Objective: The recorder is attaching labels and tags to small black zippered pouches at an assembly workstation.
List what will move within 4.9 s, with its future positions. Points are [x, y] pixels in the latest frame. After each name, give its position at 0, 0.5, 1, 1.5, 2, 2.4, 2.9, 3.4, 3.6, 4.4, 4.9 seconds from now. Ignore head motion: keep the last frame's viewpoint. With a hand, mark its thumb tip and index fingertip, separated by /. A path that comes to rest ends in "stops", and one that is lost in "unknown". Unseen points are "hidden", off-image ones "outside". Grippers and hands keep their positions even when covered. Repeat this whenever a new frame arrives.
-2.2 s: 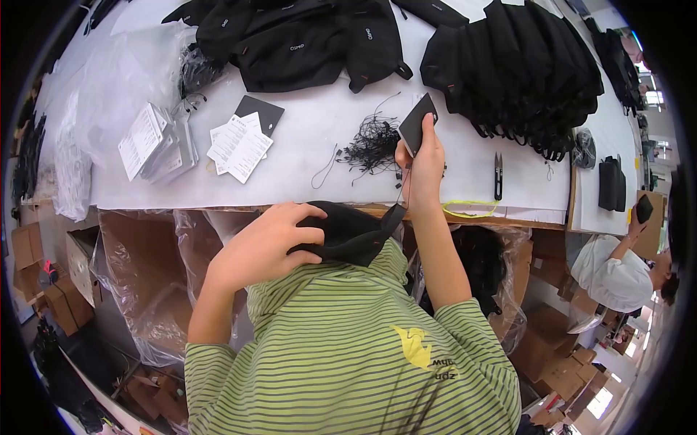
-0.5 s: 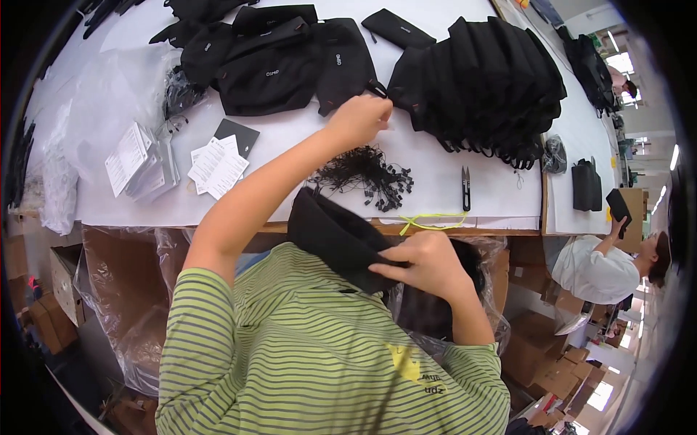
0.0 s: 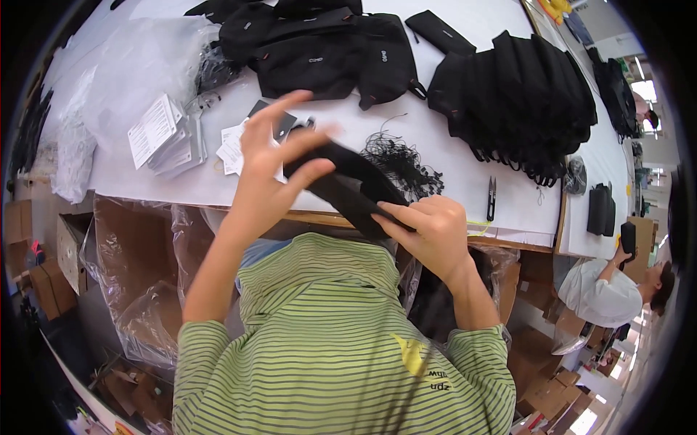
black zippered pouch: [343, 183] [295, 176] [291, 180] [331, 204] [331, 212] [304, 193] [296, 192] [297, 208] [301, 207] [284, 187] [309, 204]
left hand: [328, 170]/[314, 143] [289, 169]/[289, 158] [278, 175]/[290, 165] [330, 199]/[329, 187] [332, 197]/[328, 190] [296, 166]/[307, 168] [284, 170]/[287, 166] [288, 195]/[288, 181] [292, 195]/[290, 180] [256, 182]/[267, 164] [270, 194]/[268, 173]
right hand: [381, 220]/[387, 211] [356, 198]/[349, 202] [326, 223]/[323, 202] [370, 158]/[359, 148] [373, 151]/[371, 145] [330, 215]/[340, 209] [350, 202]/[353, 170] [328, 191]/[322, 164] [344, 161]/[345, 126] [296, 245]/[303, 180] [357, 198]/[343, 168]

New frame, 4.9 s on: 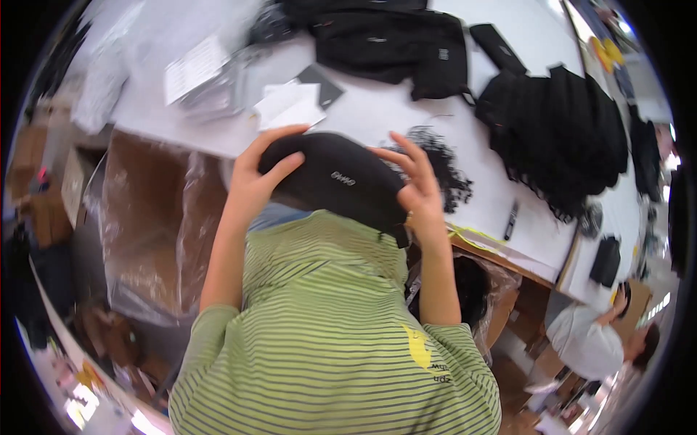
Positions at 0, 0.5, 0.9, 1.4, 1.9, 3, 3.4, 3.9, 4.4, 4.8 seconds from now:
black zippered pouch: [335, 179] [508, 139] [635, 195] hidden hidden hidden hidden hidden hidden hidden
black and white hang tag: hidden hidden hidden hidden [279, 108] [284, 134] [324, 128] [334, 156] [328, 161] [328, 178]
black tag string: hidden hidden hidden hidden hidden [410, 124] [369, 148] [369, 147] [365, 148] [362, 156]
left hand: [297, 161]/[300, 139] [354, 199]/[365, 172] [516, 394]/[537, 430] [319, 148]/[330, 128] [273, 118]/[261, 96] [298, 114]/[295, 107] [312, 140]/[298, 120] [318, 170]/[326, 144] [318, 176]/[327, 151] [326, 182]/[335, 164]
right hand: [388, 182]/[377, 151] [552, 180]/[550, 164] [634, 210]/[643, 219] [586, 185]/[596, 183] [402, 147]/[409, 143] [406, 127]/[404, 127] [368, 154]/[379, 147] [366, 149]/[378, 144] [358, 156]/[370, 150] [360, 159]/[370, 144]

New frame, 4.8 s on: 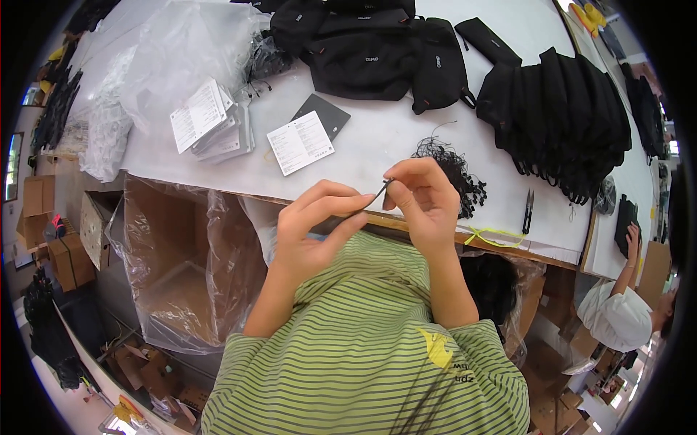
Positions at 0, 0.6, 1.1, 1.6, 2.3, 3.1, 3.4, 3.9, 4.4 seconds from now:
black zippered pouch: [439, 64] [439, 64] [439, 64] [439, 64] [433, 122] [401, 154] [410, 160] stops
black and white hang tag: [359, 207] [358, 240] [363, 240] [387, 216] [426, 205] [379, 220] [400, 234] [407, 245] [405, 244]
black tag string: [389, 183] [373, 205] [381, 203] [412, 194] [431, 183] [395, 191] [418, 207] [414, 214] [412, 212]
left hand: [358, 210]/[365, 194] [371, 201]/[370, 198] [376, 201]/[377, 197] [418, 123]/[411, 108] [410, 161]/[405, 165] [356, 159]/[354, 155] [395, 198]/[397, 192] [404, 224]/[399, 219] [400, 221]/[396, 218]
right hand: [387, 186]/[395, 171] [378, 210]/[378, 206] [386, 203]/[385, 203] [417, 200]/[414, 201] [432, 198]/[434, 198] [433, 203]/[442, 193] [442, 201]/[444, 188] [427, 206]/[426, 190] [421, 203]/[423, 186]

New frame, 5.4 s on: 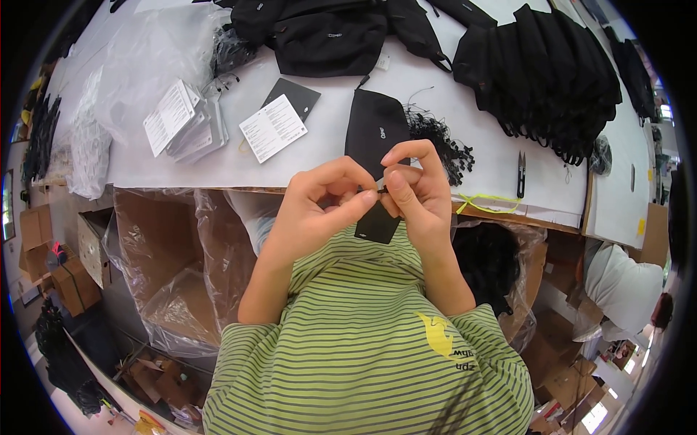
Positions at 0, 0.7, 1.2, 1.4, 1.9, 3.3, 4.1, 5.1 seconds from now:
black zippered pouch: [377, 130] [373, 136] [383, 146] [376, 159] [367, 181] [323, 135] [325, 140] [334, 177]
black and white hang tag: [378, 222] [398, 237] [407, 245] [415, 244] [405, 239] [371, 180] [476, 175] [419, 124]
black tag string: [380, 186] hidden hidden hidden hidden hidden hidden [413, 160]
left hand: [370, 196]/[366, 195] [382, 220]/[376, 214] [367, 178]/[371, 159] [353, 175]/[364, 159] [347, 198]/[360, 183] [319, 171]/[309, 160] [317, 157]/[309, 147] [323, 199]/[313, 187]
right hand: [390, 177]/[386, 158] [382, 158]/[387, 147] [395, 155]/[402, 154] [403, 171]/[408, 163] [399, 183]/[403, 175] [368, 199]/[383, 159] [472, 186]/[473, 178] [427, 124]/[405, 124]

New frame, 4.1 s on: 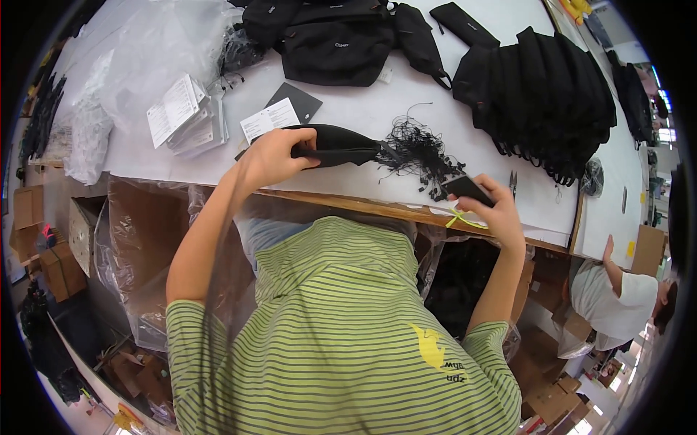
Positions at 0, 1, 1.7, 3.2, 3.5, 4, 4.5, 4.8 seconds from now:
black zippered pouch: [325, 147] [329, 183] [336, 198] [343, 233] [341, 233] [358, 214] [357, 224] [360, 212]
black and white hang tag: [468, 191] [416, 139] [424, 142] [469, 151] [447, 156] [408, 167] hidden hidden
black tag string: hidden [408, 173] [411, 178] [431, 194] [428, 191] hidden hidden hidden
small white desiccant packet: [384, 76] [384, 76] [384, 76] [384, 76] [384, 76] [384, 76] [384, 76] [393, 100]
left hand: [316, 163]/[308, 152] [318, 204]/[309, 191] [329, 214]/[320, 194] [335, 244]/[332, 219] [333, 245]/[331, 220] [338, 234]/[338, 219] [363, 203]/[367, 193] [384, 80]/[391, 74]
right hand: [463, 201]/[465, 194] [424, 139]/[402, 138] [434, 141]/[409, 139] [472, 150]/[459, 151] [449, 155]/[433, 151] [424, 164]/[428, 183] [377, 246]/[390, 231] [391, 243]/[404, 232]

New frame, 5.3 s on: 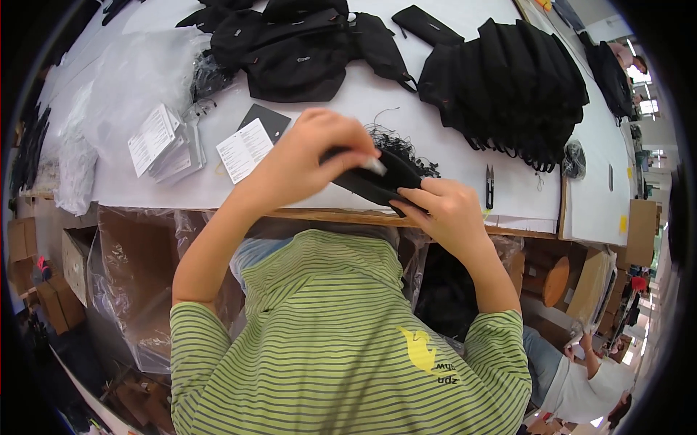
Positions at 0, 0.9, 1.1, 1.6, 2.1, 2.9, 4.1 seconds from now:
black zippered pouch: [376, 179] [338, 186] [339, 190] [298, 162] [321, 159] [346, 209] hidden
left hand: [357, 154]/[366, 133] [340, 193]/[336, 173] [346, 195]/[342, 177] [289, 145]/[298, 136] [286, 157]/[300, 146] [293, 191]/[299, 185] [253, 151]/[261, 153]
right hand: [400, 205]/[407, 194] [372, 157]/[382, 131] [382, 149]/[384, 141] [343, 228]/[341, 222] [347, 207]/[356, 171] [381, 198]/[379, 183] [561, 153]/[570, 142]

